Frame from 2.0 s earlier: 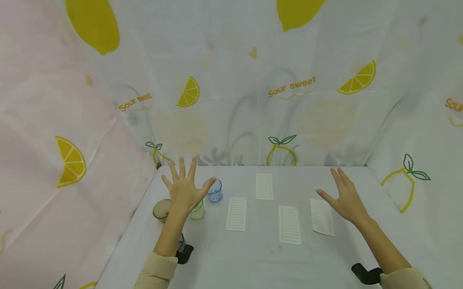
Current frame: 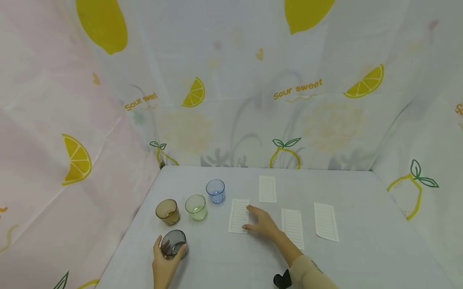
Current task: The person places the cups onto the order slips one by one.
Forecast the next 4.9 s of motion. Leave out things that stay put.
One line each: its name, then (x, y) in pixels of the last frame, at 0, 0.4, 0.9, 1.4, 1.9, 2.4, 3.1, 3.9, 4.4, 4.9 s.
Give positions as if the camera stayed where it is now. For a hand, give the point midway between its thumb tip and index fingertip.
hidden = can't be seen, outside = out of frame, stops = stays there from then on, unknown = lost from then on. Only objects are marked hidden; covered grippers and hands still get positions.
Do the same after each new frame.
dark gray glass cup: (174, 244) (174, 244) (177, 243) (193, 234) (209, 227) (221, 217) (231, 214) (234, 215) (238, 215) (241, 215)
left hand: (167, 241) (170, 245) (173, 245) (189, 236) (206, 229) (217, 219) (226, 215) (230, 216) (233, 217) (235, 216)

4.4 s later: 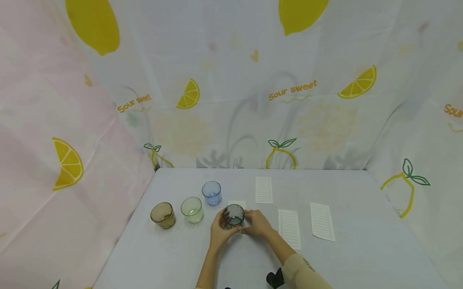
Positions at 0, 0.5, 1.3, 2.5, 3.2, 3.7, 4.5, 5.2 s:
left hand: (229, 218) (232, 217) (231, 222) (229, 223) (228, 223) (214, 227) (172, 232) (157, 229)
right hand: (238, 224) (237, 225) (238, 226) (238, 225) (238, 226) (240, 222) (264, 195) (267, 193)

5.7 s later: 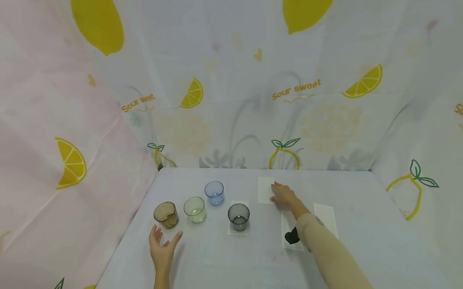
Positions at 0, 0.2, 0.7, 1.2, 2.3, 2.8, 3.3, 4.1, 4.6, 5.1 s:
amber glass cup: (166, 214) (166, 214) (166, 214) (166, 214) (166, 214) (165, 213) (164, 204) (193, 184) (209, 180) (225, 177)
left hand: (162, 229) (163, 229) (165, 228) (164, 227) (160, 220) (160, 216) (160, 207) (188, 186) (205, 182) (221, 180)

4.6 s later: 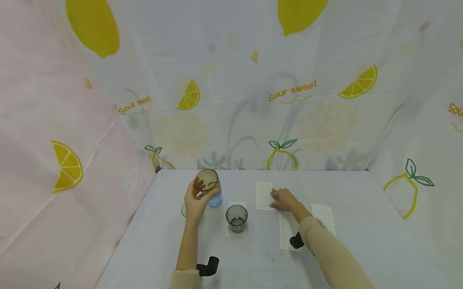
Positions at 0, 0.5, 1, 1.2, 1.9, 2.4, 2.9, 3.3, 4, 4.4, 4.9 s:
amber glass cup: (207, 181) (223, 179) (240, 179) (246, 179) (260, 183) (265, 186) (267, 185) (266, 188) stops
left hand: (203, 183) (218, 182) (234, 181) (241, 181) (257, 184) (261, 186) (264, 185) (263, 188) (261, 195) stops

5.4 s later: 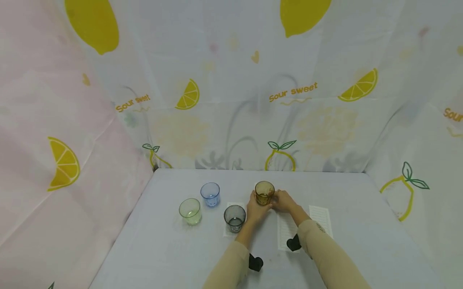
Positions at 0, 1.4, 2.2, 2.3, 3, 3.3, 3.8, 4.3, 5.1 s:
left hand: (258, 198) (215, 189) (180, 204) (179, 205) (180, 212) (182, 213) unknown
right hand: (265, 202) (284, 207) (289, 227) (289, 227) (288, 231) (290, 234) stops

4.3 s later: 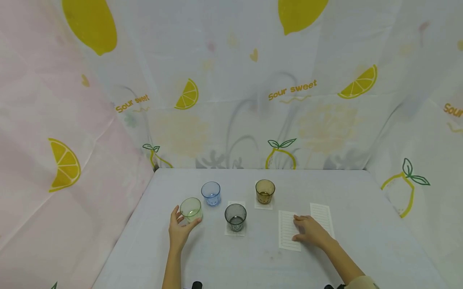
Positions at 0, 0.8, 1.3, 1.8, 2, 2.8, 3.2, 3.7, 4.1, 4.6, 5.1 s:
light green glass cup: (191, 210) (190, 210) (191, 210) (191, 210) (191, 210) (191, 209) (191, 207) (193, 202) (197, 197) (200, 194) (209, 192)
left hand: (184, 213) (184, 214) (184, 213) (185, 213) (185, 213) (186, 212) (186, 211) (188, 206) (191, 201) (196, 197) (204, 196)

